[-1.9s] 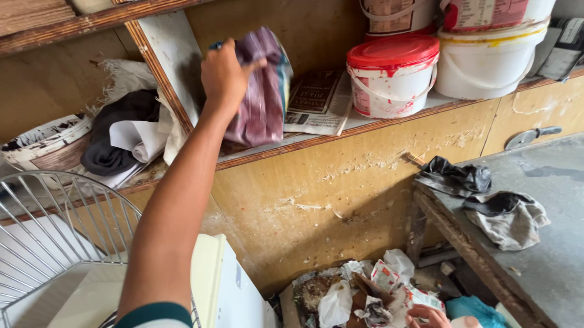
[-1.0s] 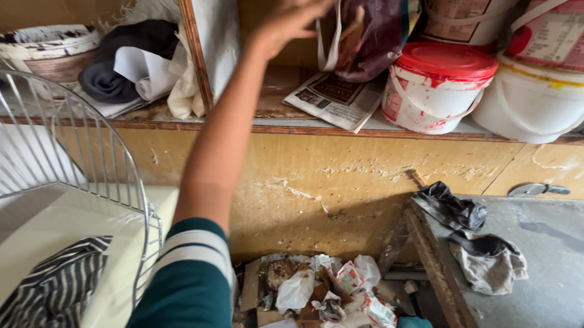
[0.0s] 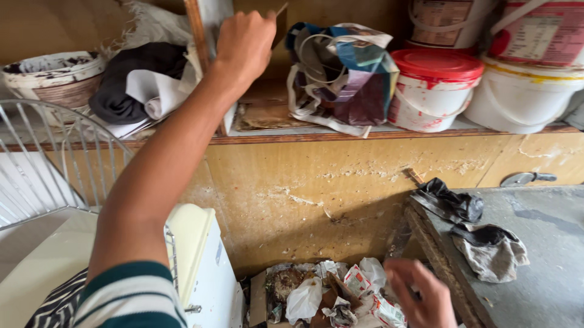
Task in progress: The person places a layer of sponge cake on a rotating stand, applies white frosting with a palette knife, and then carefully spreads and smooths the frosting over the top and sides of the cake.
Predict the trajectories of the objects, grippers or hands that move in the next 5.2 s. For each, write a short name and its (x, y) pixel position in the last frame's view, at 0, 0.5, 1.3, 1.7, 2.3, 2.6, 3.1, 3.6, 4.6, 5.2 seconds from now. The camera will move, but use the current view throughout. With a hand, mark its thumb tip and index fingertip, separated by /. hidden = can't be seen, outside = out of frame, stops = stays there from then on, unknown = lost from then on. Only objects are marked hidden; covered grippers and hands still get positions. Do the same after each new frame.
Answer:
square gold cake board: (278, 24) (231, 286) outside outside (253, 327) (262, 312) (256, 260) (228, 92) hidden hidden
stack of gold cake boards: hidden hidden (282, 142) (279, 130) (314, 108) (346, 143) (408, 186) (427, 300) outside outside
left hand: (257, 43)/(261, 21) (190, 299)/(182, 290) outside outside outside/(209, 322) (221, 314)/(217, 297) (219, 265)/(211, 250) (215, 128)/(209, 114) (279, 193)/(270, 181) outside
right hand: (388, 272)/(387, 260) (298, 142)/(294, 139) (289, 146)/(287, 133) (290, 128)/(289, 121) (330, 134)/(335, 127) (370, 170)/(376, 161) (446, 207)/(456, 206) (465, 313)/(460, 299) outside outside

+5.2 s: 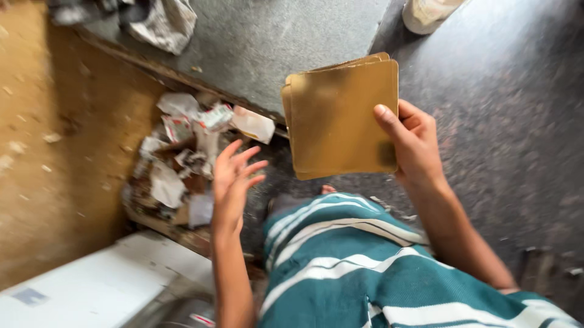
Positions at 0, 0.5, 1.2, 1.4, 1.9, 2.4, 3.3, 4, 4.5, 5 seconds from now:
stack of gold cake boards: (342, 117) (252, 141) (213, 142) stops
square gold cake board: hidden hidden (219, 164) (407, 85) (423, 89) (445, 95) outside outside outside outside
left hand: (243, 170)/(234, 152) (239, 151)/(238, 148) (222, 176)/(222, 190) (357, 119)/(370, 111) (532, 77)/(579, 45) (327, 160)/(323, 192) (219, 83)/(212, 97) (198, 37)/(158, 53) (182, 31)/(161, 46) (220, 8)/(205, 26)
right hand: (382, 110)/(370, 106) (418, 119)/(412, 105) (388, 26)/(380, 15) outside outside outside outside outside outside outside

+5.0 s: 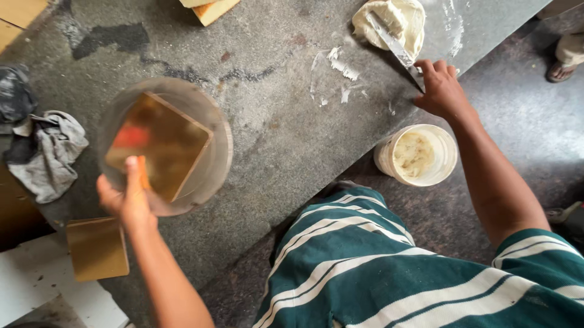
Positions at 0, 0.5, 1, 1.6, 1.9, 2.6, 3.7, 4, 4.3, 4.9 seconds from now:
round cake turntable: (165, 147) (200, 124) (177, 133) (176, 132) (175, 133) (189, 118) (226, 122) stops
palette knife with green and black handle: (401, 55) (411, 57) (354, 90) (248, 120) (259, 135) (400, 62) (429, 65) (419, 62) (419, 58) (401, 45)
square sponge cake layer: (196, 3) (196, 3) (196, 3) (196, 3) (196, 3) (196, 3) outside outside outside (216, 181)
left hand: (132, 160)/(119, 161) (165, 128)/(150, 123) (157, 127)/(145, 123) (168, 123)/(151, 122) (168, 123)/(150, 124) (159, 123)/(132, 125) outside outside outside (162, 228)/(183, 192)
right hand: (421, 100)/(417, 63) (424, 90)/(419, 68) (375, 122)/(370, 108) (283, 136)/(268, 128) (301, 146)/(289, 135) (403, 81)/(407, 70) (428, 107)/(436, 90) (417, 101)/(426, 84) (418, 95)/(427, 79) (402, 78)/(409, 64)

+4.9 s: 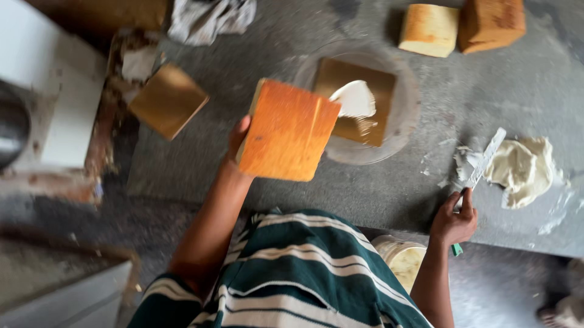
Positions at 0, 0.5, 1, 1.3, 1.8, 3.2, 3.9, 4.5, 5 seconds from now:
round cake turntable: (358, 103) (358, 103) (358, 103) (358, 103) (358, 103) (358, 103) (321, 101) (322, 100) (328, 104)
palette knife with green and black handle: (476, 175) (461, 180) stops
square sponge cake layer: (287, 130) (256, 131) (228, 151) (229, 150) (356, 72) (329, 107) (318, 98) (314, 92) (314, 92)
left hand: (243, 119)/(279, 112) (224, 128)/(258, 117) (202, 159)/(236, 150) (205, 158)/(224, 151) (354, 109)/(356, 3) (287, 104)/(263, 85) (288, 110)/(280, 83) (289, 108)/(276, 81) (286, 117)/(260, 101)
right hand: (456, 195)/(469, 192) (332, 165)/(330, 155) (205, 212)/(194, 181) (321, 139)/(327, 127) (459, 178)/(464, 171) (349, 108)/(369, 93) (335, 107)/(351, 89) (335, 116)/(340, 107) (421, 113)/(413, 105)

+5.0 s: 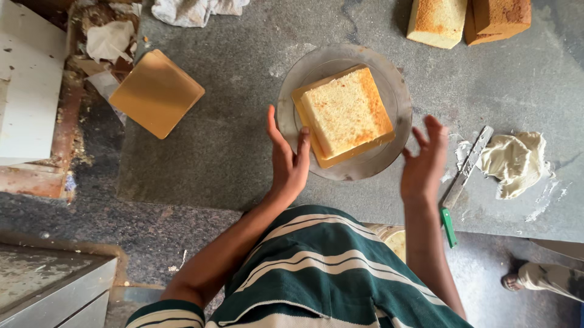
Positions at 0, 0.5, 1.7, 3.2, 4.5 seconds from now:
round cake turntable: (344, 113) (322, 100) (321, 97) (286, 93) (293, 80)
palette knife with green and black handle: (461, 180) (461, 180) (466, 190) (493, 219) (466, 196)
left hand: (304, 131)/(270, 109) (271, 100)/(250, 76) (230, 74)/(222, 66) (221, 71)/(221, 67) (226, 73)/(219, 66)
right hand: (446, 130)/(433, 116) (398, 101)/(398, 83) (446, 218)/(461, 210) (484, 253)/(492, 239) (456, 221)/(463, 212)

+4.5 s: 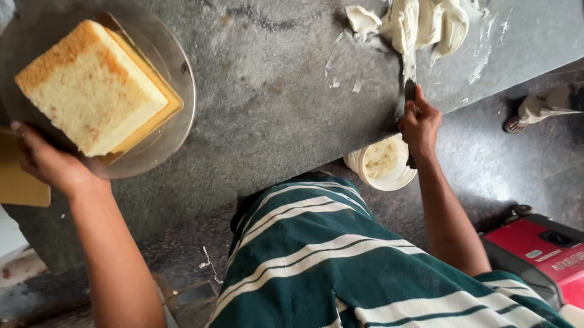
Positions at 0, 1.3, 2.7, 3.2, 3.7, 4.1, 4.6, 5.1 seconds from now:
round cake turntable: (99, 87) (97, 85) (115, 77) (123, 91) (134, 93) (134, 92) (137, 89) (144, 90)
palette knife with green and black handle: (410, 73) (389, 99) (117, 79) (182, 102) (196, 109) (166, 69) (151, 80) (201, 108)
left hand: (16, 133)/(24, 123) (18, 134)/(28, 123) (91, 145)/(108, 129) (72, 129)/(76, 116) (85, 132)/(86, 121) (89, 134)/(88, 121) (98, 133)/(101, 127) (138, 154)/(155, 147)
right hand: (410, 109)/(416, 93) (387, 125)/(396, 111) (206, 103)/(174, 80) (241, 126)/(230, 103) (251, 137)/(247, 123) (232, 103)/(226, 77) (212, 102)/(211, 87) (255, 131)/(253, 115)

